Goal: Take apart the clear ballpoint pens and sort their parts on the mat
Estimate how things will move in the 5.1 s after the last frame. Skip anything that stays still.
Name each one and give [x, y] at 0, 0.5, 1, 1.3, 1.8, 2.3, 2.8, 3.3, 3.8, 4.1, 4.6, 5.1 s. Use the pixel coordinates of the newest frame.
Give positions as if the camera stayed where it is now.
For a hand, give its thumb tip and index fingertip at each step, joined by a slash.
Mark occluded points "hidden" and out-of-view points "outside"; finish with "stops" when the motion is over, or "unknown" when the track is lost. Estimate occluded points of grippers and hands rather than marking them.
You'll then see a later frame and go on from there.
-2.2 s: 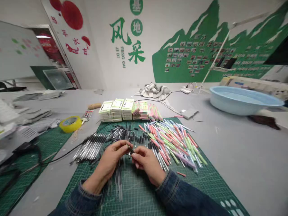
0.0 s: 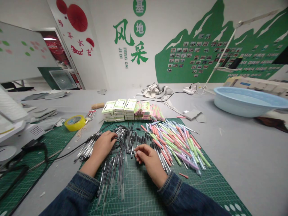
thin ink refill: hidden hidden hidden hidden hidden [116, 158] [113, 144] [103, 133] [106, 134] [123, 143] hidden hidden
left hand: [116, 139]/[118, 138] [115, 138]/[116, 138] [116, 140]/[117, 140] [115, 139]/[115, 140] [114, 142]/[115, 142] [118, 155]/[113, 156] [116, 139]/[116, 141] [103, 131]/[102, 131] [102, 130]/[100, 130] [122, 140]/[124, 139] [114, 142]/[116, 143] [122, 138]/[122, 137]
right hand: [137, 152]/[136, 151] [138, 152]/[136, 150] [141, 151]/[138, 149] [135, 157]/[132, 153] [141, 155]/[136, 152] [142, 155]/[136, 152] [140, 155]/[137, 141] [139, 157]/[131, 147] [140, 157]/[131, 148] [137, 156]/[132, 150] [139, 155]/[136, 151] [138, 153]/[136, 151]

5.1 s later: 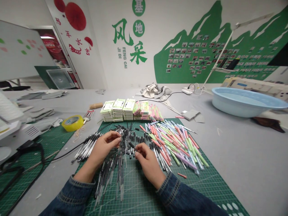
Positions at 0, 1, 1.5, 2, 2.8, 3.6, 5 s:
clear pen with black grip: [136, 149] [135, 154] [135, 154] [135, 155] [91, 136] [88, 142] hidden
small silver pen tip: [121, 139] [127, 146] [127, 144] [128, 147] [96, 123] hidden hidden
left hand: [121, 138]/[121, 137] [126, 147]/[127, 146] [128, 146]/[128, 142] [128, 146]/[128, 145] [96, 130]/[95, 129] [95, 137]/[95, 134] [119, 151]/[118, 154]
right hand: [137, 153]/[135, 152] [132, 157]/[134, 154] [132, 157]/[135, 155] [131, 156]/[133, 154] [138, 147]/[136, 150] [137, 150]/[136, 151] [133, 154]/[130, 150]

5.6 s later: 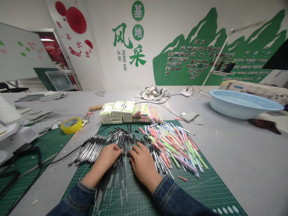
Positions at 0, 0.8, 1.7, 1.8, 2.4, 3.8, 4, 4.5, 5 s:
clear pen with black grip: [130, 154] [134, 155] [133, 155] [133, 155] [132, 157] [136, 156] [136, 155] stops
thin ink refill: [121, 154] [116, 139] [114, 138] [114, 139] [128, 150] hidden hidden hidden hidden
left hand: [122, 149]/[119, 153] [113, 136]/[113, 136] [114, 137]/[114, 138] [115, 138]/[115, 138] [129, 151]/[131, 151] [106, 145]/[107, 146] [112, 142]/[113, 143] [115, 142]/[115, 143] [122, 138]/[122, 135]
right hand: [131, 158]/[129, 152] [140, 160]/[133, 158] [139, 162]/[133, 159] [139, 162]/[133, 159] [132, 160]/[130, 159] [135, 155]/[134, 152] stops

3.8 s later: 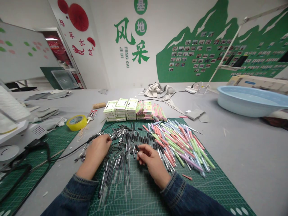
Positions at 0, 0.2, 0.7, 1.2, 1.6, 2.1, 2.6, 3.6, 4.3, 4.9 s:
clear pen with black grip: [140, 154] [140, 153] [140, 151] [141, 151] [141, 151] [141, 153] [140, 153] [139, 157] [89, 138] [101, 140]
small silver pen tip: hidden hidden hidden [127, 136] [135, 143] [136, 145] [134, 145] [134, 146] [96, 131] hidden
left hand: [110, 142]/[110, 143] [116, 140]/[117, 141] [118, 139]/[119, 140] [125, 135]/[125, 133] [133, 141]/[133, 139] [135, 143]/[136, 142] [134, 143]/[136, 138] [134, 146]/[136, 145] [95, 135]/[94, 133] [106, 135]/[107, 131]
right hand: [139, 153]/[137, 149] [139, 152]/[138, 149] [140, 152]/[138, 148] [139, 153]/[138, 149] [139, 153]/[137, 150] [139, 149]/[138, 155] [137, 152]/[138, 155] [139, 152]/[135, 159] [142, 147]/[140, 150] [142, 149]/[141, 151]

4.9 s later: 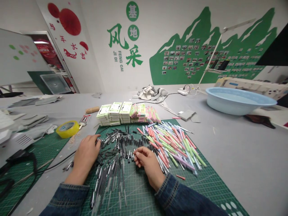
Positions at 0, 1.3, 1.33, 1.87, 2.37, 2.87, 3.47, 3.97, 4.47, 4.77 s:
clear pen with black grip: hidden hidden hidden hidden [140, 149] [139, 152] [131, 159] stops
thin ink refill: hidden hidden hidden hidden hidden [128, 148] [123, 145] [104, 136] stops
left hand: [100, 140]/[100, 136] [115, 145]/[117, 143] [115, 145]/[117, 143] [118, 147]/[121, 147] [127, 148]/[132, 145] [129, 150]/[132, 149] [123, 140]/[124, 142] [102, 132]/[104, 133] stops
right hand: [136, 153]/[135, 154] [130, 163]/[125, 156] [131, 162]/[126, 157] [138, 157]/[134, 155] [144, 152]/[139, 148] [139, 153]/[139, 152] [131, 160]/[130, 159] [135, 159]/[131, 159] stops

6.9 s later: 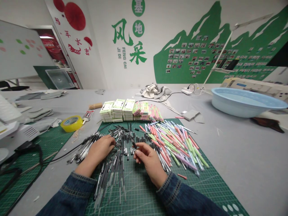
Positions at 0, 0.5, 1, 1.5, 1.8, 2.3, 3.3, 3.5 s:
clear pen with black grip: [137, 149] [137, 151] [137, 152] [135, 155] [135, 156] [136, 155] [135, 155] [131, 153]
small silver pen tip: hidden [126, 140] [129, 146] [129, 148] [128, 149] [130, 148] [132, 146] [125, 140]
left hand: [113, 145]/[114, 146] [125, 142]/[126, 139] [128, 147]/[129, 146] [128, 148]/[129, 147] [128, 149]/[129, 148] [130, 147]/[129, 145] [133, 149]/[134, 147] [124, 141]/[126, 139]
right hand: [136, 151]/[135, 146] [137, 153]/[133, 148] [136, 155]/[135, 152] [134, 153]/[132, 157] [133, 154]/[132, 160] [131, 157]/[136, 155] [135, 150]/[131, 157] [137, 148]/[133, 152]

